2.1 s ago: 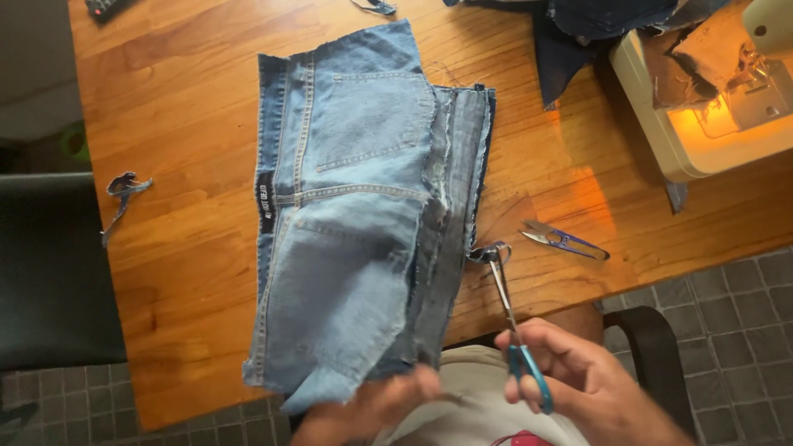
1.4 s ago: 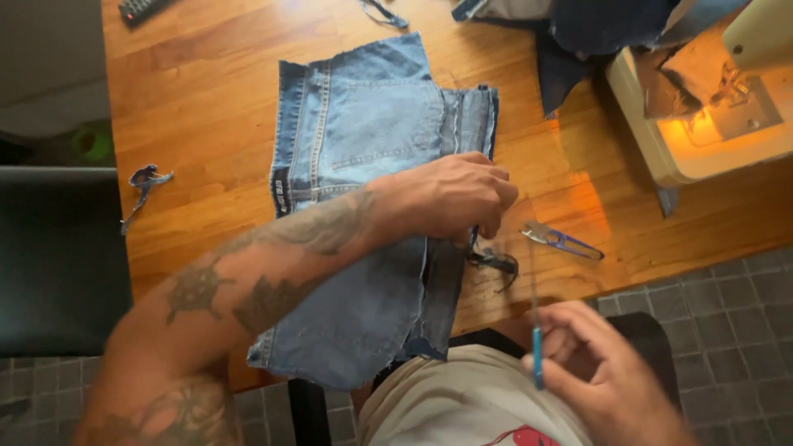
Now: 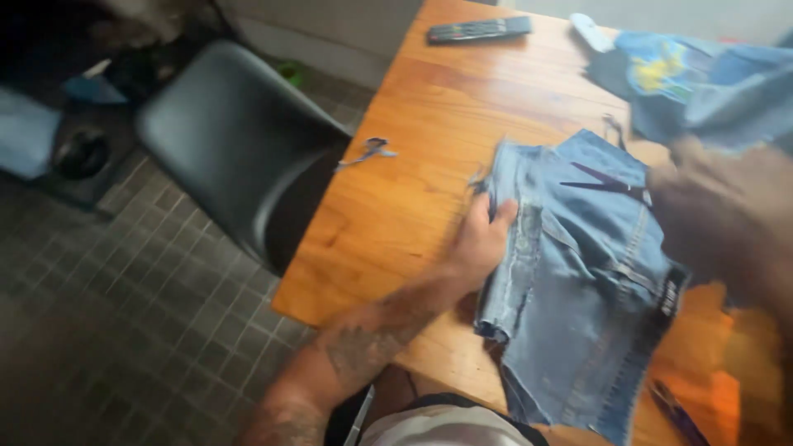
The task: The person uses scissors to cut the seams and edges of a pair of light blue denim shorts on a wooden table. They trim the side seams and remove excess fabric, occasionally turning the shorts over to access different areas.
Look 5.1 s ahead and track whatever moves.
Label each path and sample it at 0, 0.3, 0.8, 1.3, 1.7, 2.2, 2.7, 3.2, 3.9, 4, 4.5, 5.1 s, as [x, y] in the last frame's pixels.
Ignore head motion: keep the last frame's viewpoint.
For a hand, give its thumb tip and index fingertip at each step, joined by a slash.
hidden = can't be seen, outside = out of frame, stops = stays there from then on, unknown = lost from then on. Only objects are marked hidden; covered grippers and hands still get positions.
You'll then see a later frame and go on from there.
light blue denim shorts: [576, 266] [565, 247] [559, 242] [561, 245] [559, 243] [555, 246] [547, 245] [543, 243] [542, 247] [543, 247] [544, 246] [549, 241]
teal-handled scissors: [619, 187] [572, 232] [600, 226] [551, 314] [550, 433] [524, 414] [522, 409] [522, 400] [525, 397] [524, 394] [523, 391] [517, 418]
left hand: [511, 201]/[509, 204] [485, 220]/[472, 217] [525, 311]/[507, 314] [519, 338]/[504, 342] [507, 353]/[508, 358] [500, 359]/[504, 374] [502, 367]/[505, 376] [505, 370]/[504, 381] [506, 382]/[500, 393] [504, 379]/[495, 390] [502, 379]/[492, 388] [507, 367]/[493, 377]
right hand: [685, 221]/[686, 215] [566, 281]/[583, 246] [588, 265]/[599, 221] [548, 352]/[542, 305] outside outside/[512, 420] outside/[514, 422] [531, 445]/[512, 413] [536, 438]/[520, 415] [533, 438]/[518, 416] [536, 429]/[517, 415] outside/[506, 440]

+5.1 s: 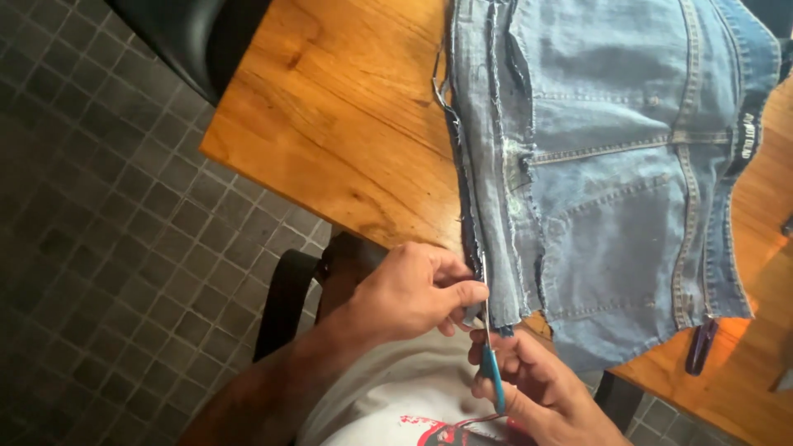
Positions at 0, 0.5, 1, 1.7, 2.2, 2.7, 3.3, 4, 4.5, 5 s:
light blue denim shorts: [607, 151] [604, 149] [600, 153] [586, 150] [584, 149] [591, 147] [607, 142] [612, 152] stops
teal-handled scissors: [488, 341] [513, 353] [493, 328] [503, 320] [505, 311] [512, 326] [591, 317] [603, 169] [533, 316] [511, 310]
left hand: [486, 292]/[468, 302] [491, 286]/[479, 297] [475, 288]/[476, 297] [484, 287]/[477, 304] [483, 296]/[473, 312] [474, 293]/[462, 311] [473, 254]/[461, 236] [491, 198]/[482, 197] [479, 246]/[492, 217] [483, 255]/[495, 221]
right hand: [488, 386]/[472, 360] [529, 415]/[491, 372] [501, 373]/[497, 374] [503, 367]/[501, 353] [521, 353]/[514, 348] [525, 375]/[488, 343] [608, 382]/[571, 319] [576, 189]/[599, 149] [558, 369]/[516, 332] [526, 358]/[493, 323]

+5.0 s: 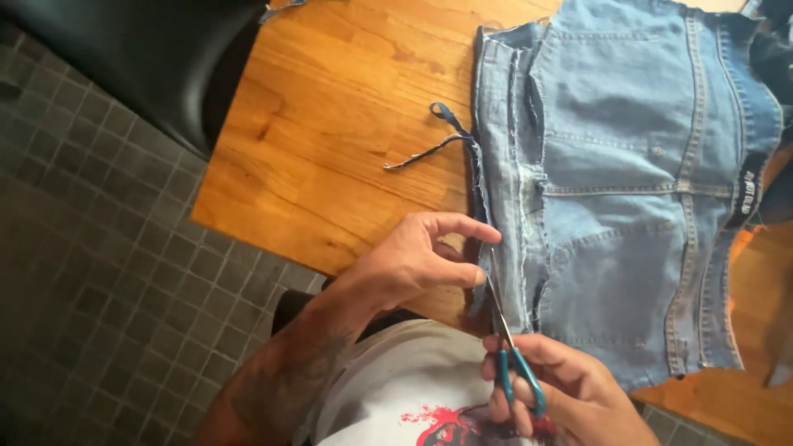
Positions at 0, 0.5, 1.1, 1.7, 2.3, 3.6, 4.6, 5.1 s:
teal-handled scissors: [507, 334] [497, 312] [493, 309] [489, 307] [490, 305] [491, 297] [479, 289] [484, 294]
left hand: [484, 276]/[499, 246] [484, 285]/[504, 222] [478, 292]/[504, 204] [473, 288]/[502, 197] [473, 288]/[504, 193] [486, 235]/[473, 241] [467, 253]/[467, 262] [469, 260]/[466, 270]
right hand: [516, 384]/[487, 345] [501, 359]/[485, 326] [494, 354]/[473, 317] [488, 352]/[479, 312] [491, 348]/[477, 316] [493, 335]/[472, 308] [480, 327]/[460, 310] [489, 340]/[469, 304]

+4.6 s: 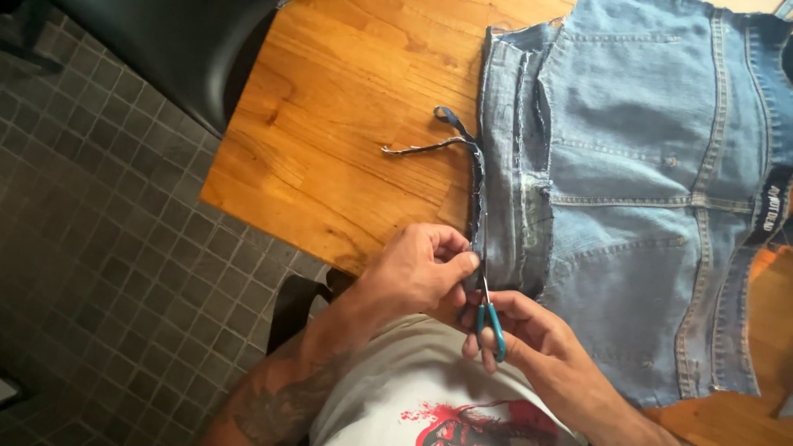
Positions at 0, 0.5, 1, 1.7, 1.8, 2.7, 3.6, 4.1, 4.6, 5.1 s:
light blue denim shorts: [619, 202] [623, 204] [625, 210] [626, 211] [628, 213] [630, 215] stops
teal-handled scissors: [486, 295] [490, 300] [494, 294] [493, 283] [498, 286] [508, 267] [504, 278] [506, 259] [504, 266] [502, 265]
frayed denim trimming strip: [473, 146] [476, 149] [478, 153] [479, 156] [482, 157] [488, 164] [489, 169] stops
left hand: [474, 258]/[475, 267] [476, 265]/[474, 275] [477, 270]/[470, 275] [475, 270]/[461, 277] [475, 271]/[466, 279] [473, 273]/[485, 288] [493, 227]/[488, 236] [485, 235]/[483, 248] stops
right hand: [485, 334]/[465, 315] [493, 348]/[475, 310] [495, 338]/[479, 308] [494, 327]/[479, 300] [496, 329]/[478, 298] [511, 300]/[495, 288] [505, 325]/[493, 286] [516, 299]/[490, 279] [511, 310]/[488, 282] [509, 308]/[488, 276]

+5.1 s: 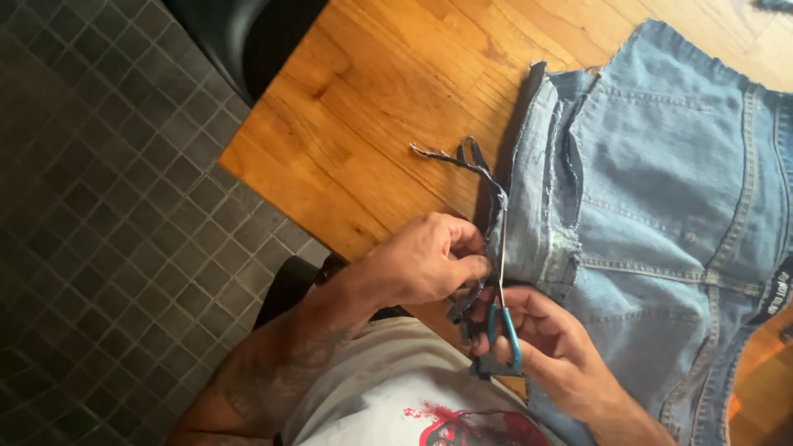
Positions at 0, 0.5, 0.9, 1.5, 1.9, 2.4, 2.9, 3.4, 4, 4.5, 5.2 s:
teal-handled scissors: [501, 297] [499, 292] [501, 300] [503, 296] [500, 291] [501, 282] [504, 282] [501, 276] [504, 278] [512, 269] [534, 253]
left hand: [487, 262]/[476, 274] [480, 265]/[472, 272] [483, 264]/[465, 270] [487, 262]/[468, 269] [485, 261]/[467, 268] [490, 261]/[473, 269] [488, 252]/[485, 244] [491, 237]/[477, 250] [493, 245]/[482, 257] [494, 244]/[485, 254] [517, 231]/[503, 236]
right hand: [504, 345]/[484, 305] [505, 339]/[490, 298] [505, 349]/[489, 304] [508, 343]/[489, 301] [503, 337]/[487, 295] [497, 326]/[484, 287] [499, 324]/[482, 298] [498, 318]/[477, 300] [499, 322]/[487, 294] [512, 313]/[494, 286] [535, 300]/[511, 282]

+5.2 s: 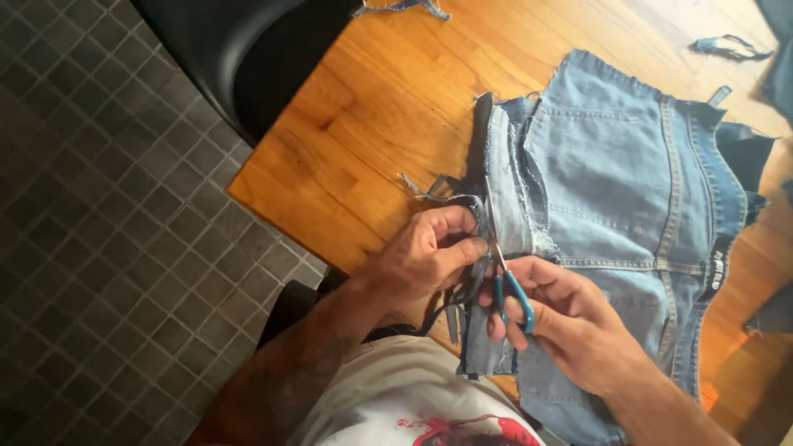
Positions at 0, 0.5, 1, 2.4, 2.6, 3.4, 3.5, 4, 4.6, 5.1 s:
light blue denim shorts: [601, 254] [601, 254] [605, 256] [574, 253] [574, 253] [588, 260] [581, 241] [582, 256] [597, 263] [654, 239]
teal-handled scissors: [502, 261] [502, 253] [501, 231] [714, 344] [739, 349] [739, 349] [739, 349] hidden hidden hidden
frayed denim trimming strip: [465, 204] [466, 206] [469, 216] hidden [694, 47] stops
right hand: [509, 304]/[486, 291] [511, 293]/[489, 287] [504, 268]/[490, 258] [653, 417]/[677, 427] [675, 352]/[695, 329] [558, 369]/[557, 367] [617, 383]/[617, 373] [652, 385]/[663, 371] [727, 327]/[737, 322] [748, 251]/outside

